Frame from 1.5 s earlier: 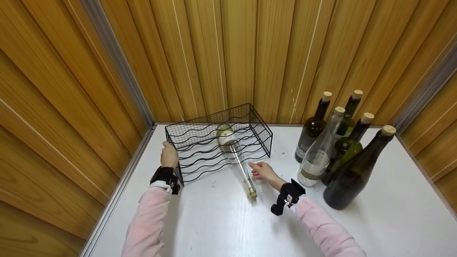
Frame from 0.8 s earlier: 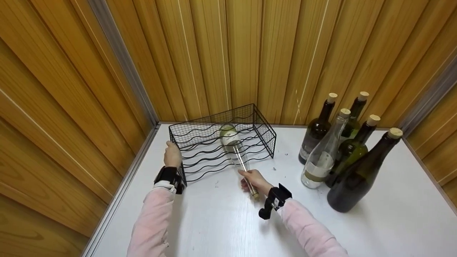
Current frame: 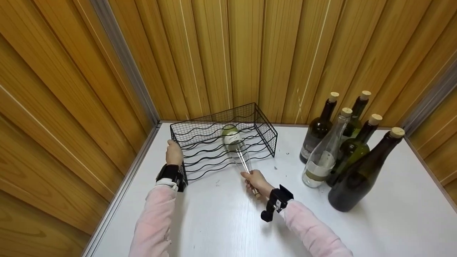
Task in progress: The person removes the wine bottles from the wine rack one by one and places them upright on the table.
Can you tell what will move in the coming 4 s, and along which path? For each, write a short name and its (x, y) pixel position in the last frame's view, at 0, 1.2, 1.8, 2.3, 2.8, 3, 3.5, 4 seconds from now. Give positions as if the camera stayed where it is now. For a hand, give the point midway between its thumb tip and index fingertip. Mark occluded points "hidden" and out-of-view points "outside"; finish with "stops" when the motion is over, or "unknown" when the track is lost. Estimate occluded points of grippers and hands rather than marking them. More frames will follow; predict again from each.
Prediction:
clear wine bottle with green and white label: (239, 153) (251, 162) (263, 168) (270, 176) (276, 178) (279, 178) (283, 173) (283, 172)
right hand: (247, 178) (265, 187) (283, 194) (294, 199) (304, 198) (308, 197) (315, 190) (321, 189)

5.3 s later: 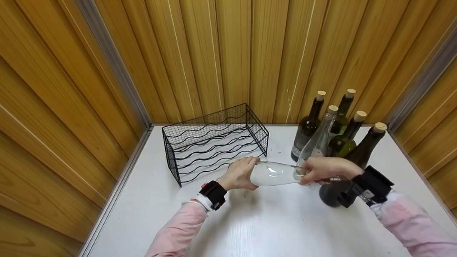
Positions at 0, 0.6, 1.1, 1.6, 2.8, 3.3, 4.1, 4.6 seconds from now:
clear wine bottle with green and white label: (272, 173) (269, 174) (265, 173) (265, 166) (268, 160) (271, 161) (293, 172) (313, 175)
left hand: (262, 177) (256, 177) (253, 175) (254, 173) (264, 175) (268, 178) stops
right hand: (308, 186) (299, 182) (300, 143) (305, 132) (294, 127) (293, 127) (308, 134) (324, 139)

